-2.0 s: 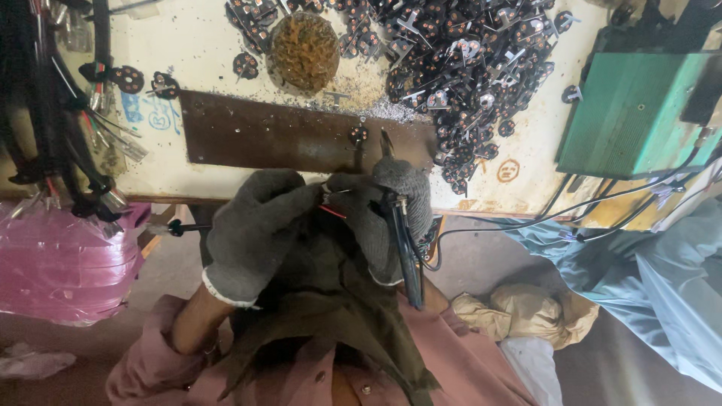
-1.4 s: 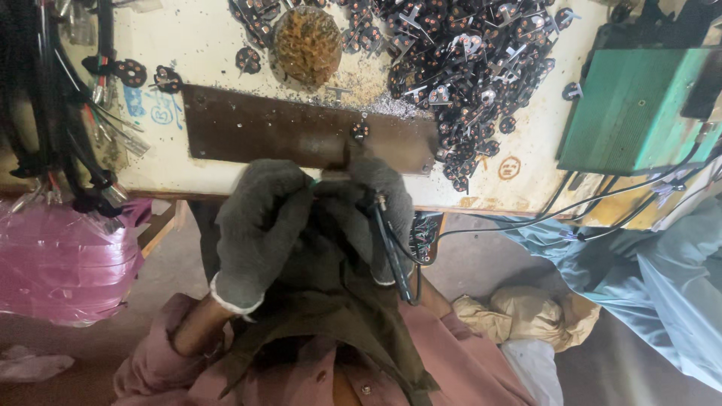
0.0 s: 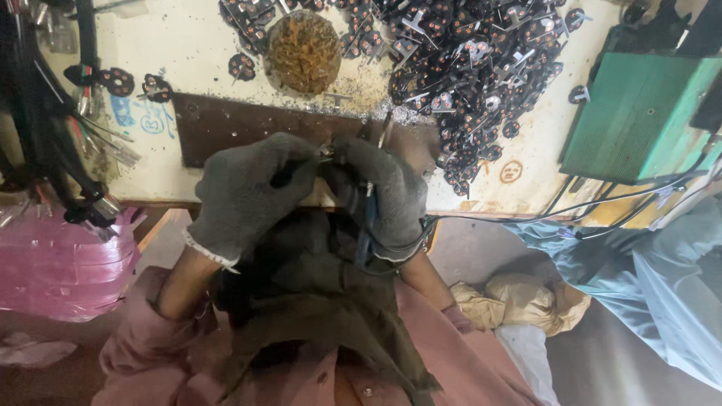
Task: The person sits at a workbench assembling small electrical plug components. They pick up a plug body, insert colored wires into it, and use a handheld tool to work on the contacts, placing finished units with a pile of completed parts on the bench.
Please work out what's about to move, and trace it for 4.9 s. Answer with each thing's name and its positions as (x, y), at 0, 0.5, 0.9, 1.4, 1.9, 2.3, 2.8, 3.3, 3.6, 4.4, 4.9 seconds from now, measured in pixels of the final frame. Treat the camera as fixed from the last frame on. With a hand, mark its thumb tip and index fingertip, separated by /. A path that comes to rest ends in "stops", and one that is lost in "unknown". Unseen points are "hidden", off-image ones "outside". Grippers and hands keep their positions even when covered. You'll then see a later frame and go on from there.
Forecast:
soldering iron with blue handle: (371, 197) (385, 222) (377, 221) (385, 218) (382, 220) (380, 216) (404, 207) (394, 214) (396, 203) (401, 204) (405, 205)
black cable with colored wires: (257, 188) (255, 196) (254, 196) (255, 197) (256, 199) (254, 198) (251, 195) (267, 193) (269, 210) (270, 205) (200, 132)
round black plug body with metal bracket: (328, 152) (331, 153) (330, 152) (331, 150) (331, 154) (330, 150) (328, 152) (329, 147) (324, 162) (319, 158) (185, 27)
left hand: (304, 174)/(301, 157) (319, 171)/(310, 167) (325, 168)/(320, 159) (326, 165)/(320, 161) (328, 171)/(322, 159) (327, 166)/(322, 158) (325, 167)/(320, 158) (331, 167)/(312, 160) (319, 200)/(321, 181) (317, 197)/(321, 190) (250, 105)/(250, 107)
right hand: (353, 167)/(352, 149) (358, 208)/(366, 189) (353, 209)/(363, 189) (358, 197)/(362, 180) (351, 204)/(357, 192) (355, 201)/(363, 182) (384, 185)/(378, 188) (347, 195)/(357, 178) (341, 191)/(344, 170) (341, 190)/(345, 180) (364, 174)/(382, 165)

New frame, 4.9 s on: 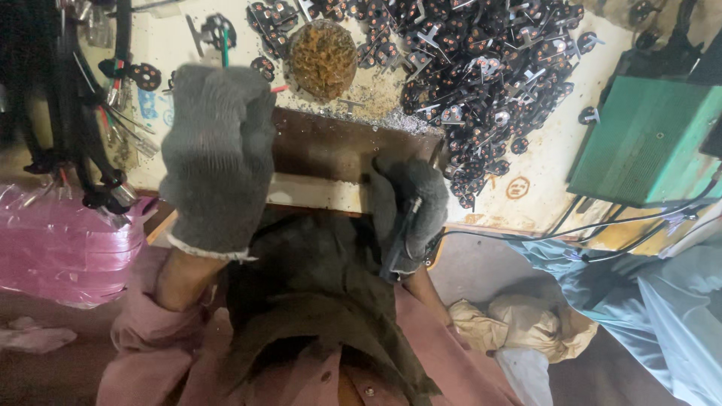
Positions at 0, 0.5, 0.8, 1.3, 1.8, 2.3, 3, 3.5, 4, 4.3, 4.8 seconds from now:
soldering iron with blue handle: (412, 214) (389, 216) (379, 209) (377, 206) (378, 206) (394, 235) (388, 235) (382, 235) (371, 237) (375, 235) (431, 246)
black cable with colored wires: (220, 130) (257, 213) (270, 213) (282, 210) (262, 198) (262, 197) (266, 201) (265, 200) (265, 202) (265, 201) (234, 193)
round black plug body with metal bracket: (215, 32) (305, 151) (337, 167) (336, 167) (340, 165) (337, 167) (342, 172) (338, 166) (339, 169) (337, 166) (303, 156)
left hand: (269, 107)/(269, 109) (309, 193)/(305, 186) (316, 206)/(323, 188) (333, 200)/(333, 187) (326, 184)/(321, 174) (327, 175)/(323, 168) (330, 185)/(333, 169) (334, 180)/(322, 177) (334, 184)/(329, 173) (334, 180)/(326, 171) (301, 164)/(298, 168)
right hand: (373, 182)/(392, 173) (353, 185)/(361, 167) (354, 188)/(358, 166) (341, 193)/(353, 162) (352, 186)/(357, 160) (372, 212)/(368, 193) (367, 219)/(368, 205) (361, 215)/(367, 204) (347, 225)/(356, 215) (348, 220)/(361, 208) (391, 179)/(409, 164)

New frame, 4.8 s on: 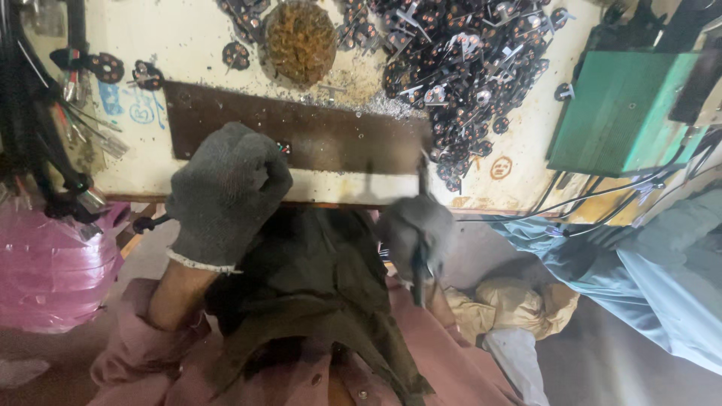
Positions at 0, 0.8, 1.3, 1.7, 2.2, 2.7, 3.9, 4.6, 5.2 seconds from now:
soldering iron with blue handle: (421, 231) (370, 80) (382, 171) (378, 179) (347, 210) (397, 191) (382, 180) (421, 218) (411, 186)
black cable with colored wires: (212, 192) (218, 192) (218, 188) (219, 189) (220, 190) (248, 192) (228, 190) (242, 192) (269, 152)
round black plug body with metal bracket: (283, 148) (295, 142) (292, 143) (292, 146) (294, 144) (327, 155) (298, 147) (316, 156) (411, 155)
round black plug body with metal bracket: hidden hidden (354, 128) (343, 144) (329, 163) hidden hidden (340, 139) (340, 139)
left hand: (282, 157)/(278, 161) (285, 151)/(281, 154) (281, 152)/(278, 157) (281, 148)/(279, 154) (282, 149)/(282, 157) (320, 167)/(317, 164) (283, 147)/(286, 155) (303, 162)/(301, 159) (315, 155)/(300, 133)
right hand: (376, 167)/(393, 150) (371, 71)/(396, 45) (352, 145)/(378, 129) (351, 159)/(360, 132) (335, 185)/(332, 156) (384, 164)/(380, 158) (354, 159)/(364, 130) (354, 173)/(370, 155) (383, 153)/(397, 149)

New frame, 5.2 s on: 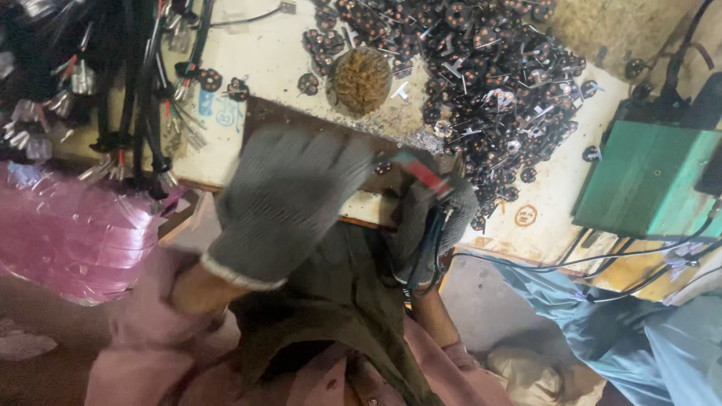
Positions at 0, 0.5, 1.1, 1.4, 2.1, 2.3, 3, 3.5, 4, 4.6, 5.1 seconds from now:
soldering iron with blue handle: (438, 223) (429, 222) (404, 240) (408, 223) (410, 237) (405, 239) (413, 243) (410, 241) (415, 242) (428, 235) (397, 218)
round black plug body with metal bracket: (382, 167) (382, 167) (382, 167) (382, 167) (382, 167) (382, 167) (382, 167) (382, 167) (382, 167) (382, 167) (369, 172)
black cable with colored wires: hidden hidden (292, 237) (290, 217) (298, 220) (297, 213) (289, 230) (301, 231) (301, 228) (295, 197) (293, 196)
left hand: (359, 177)/(350, 157) (146, 118)/(125, 100) (330, 238)/(340, 219) (327, 209)/(331, 200) (335, 220)/(339, 207) (327, 212)/(328, 195) (331, 228)/(339, 219) (336, 228)/(343, 217) (342, 227)/(345, 218) (343, 184)/(340, 178) (343, 184)/(340, 170)
right hand: (416, 189)/(430, 188) (407, 185)/(412, 183) (402, 202)/(393, 198) (414, 206)/(407, 195) (356, 229)/(358, 213) (349, 227)/(352, 216) (385, 224)/(381, 201) (419, 232)/(389, 206) (373, 238)/(379, 212) (387, 193)/(401, 187) (370, 190)/(393, 173)

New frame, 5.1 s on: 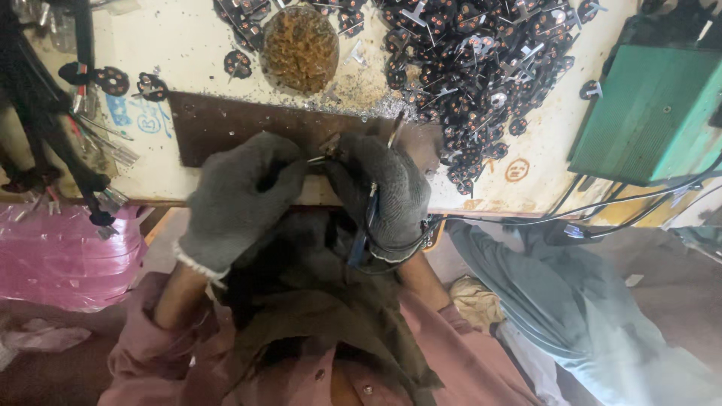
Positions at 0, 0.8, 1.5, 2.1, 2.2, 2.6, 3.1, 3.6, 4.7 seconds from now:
soldering iron with blue handle: (373, 194) (388, 220) (383, 223) (379, 224) (380, 225) (381, 221) (442, 209) (406, 191) (388, 206)
black cable with colored wires: (250, 192) (260, 189) (261, 192) (263, 196) (263, 196) (261, 193) (258, 192) (259, 192) (275, 201)
left hand: (305, 167)/(299, 151) (323, 166)/(318, 159) (333, 173)/(333, 151) (332, 180)/(328, 159) (330, 180)/(327, 166) (331, 176)/(330, 153) (322, 171)/(322, 156) (325, 176)/(326, 163) (312, 194)/(312, 157)
right hand: (339, 166)/(361, 146) (364, 204)/(367, 190) (354, 209)/(364, 193) (358, 206)/(362, 195) (357, 206)/(361, 196) (357, 201)/(363, 191) (424, 192)/(413, 191) (379, 167)/(373, 160) (337, 188)/(343, 180)

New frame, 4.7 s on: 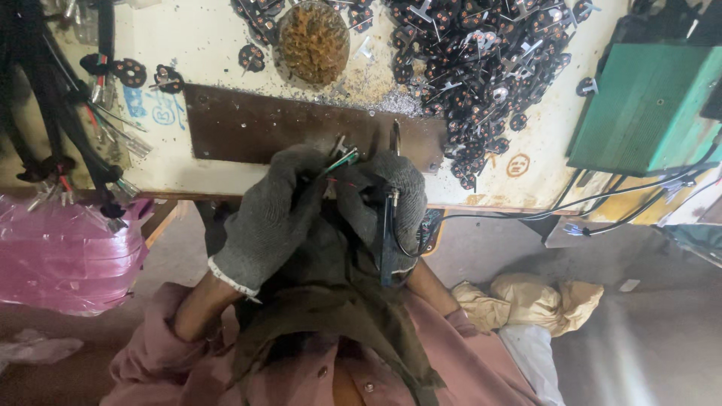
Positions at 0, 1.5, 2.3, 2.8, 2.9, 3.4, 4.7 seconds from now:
soldering iron with blue handle: (391, 203) (404, 203) (382, 191) (377, 193) (381, 192) (380, 187) (371, 224)
round black plug body with metal bracket: (345, 152) (331, 143) (338, 157) stops
black cable with colored wires: (282, 197) (276, 195) (274, 198) (287, 198) (283, 191) (268, 187) (266, 187)
left hand: (319, 189)/(320, 152) (320, 161)/(315, 154) (312, 190)/(313, 176) (329, 188)/(332, 173) (328, 185)/(334, 166) (328, 167)/(325, 158) (333, 168)/(326, 161)
right hand: (342, 186)/(347, 178) (359, 178)/(370, 174) (339, 170)/(355, 149) (350, 178)/(365, 147) (344, 180)/(359, 149) (346, 173)/(355, 150) (353, 210)/(357, 199)

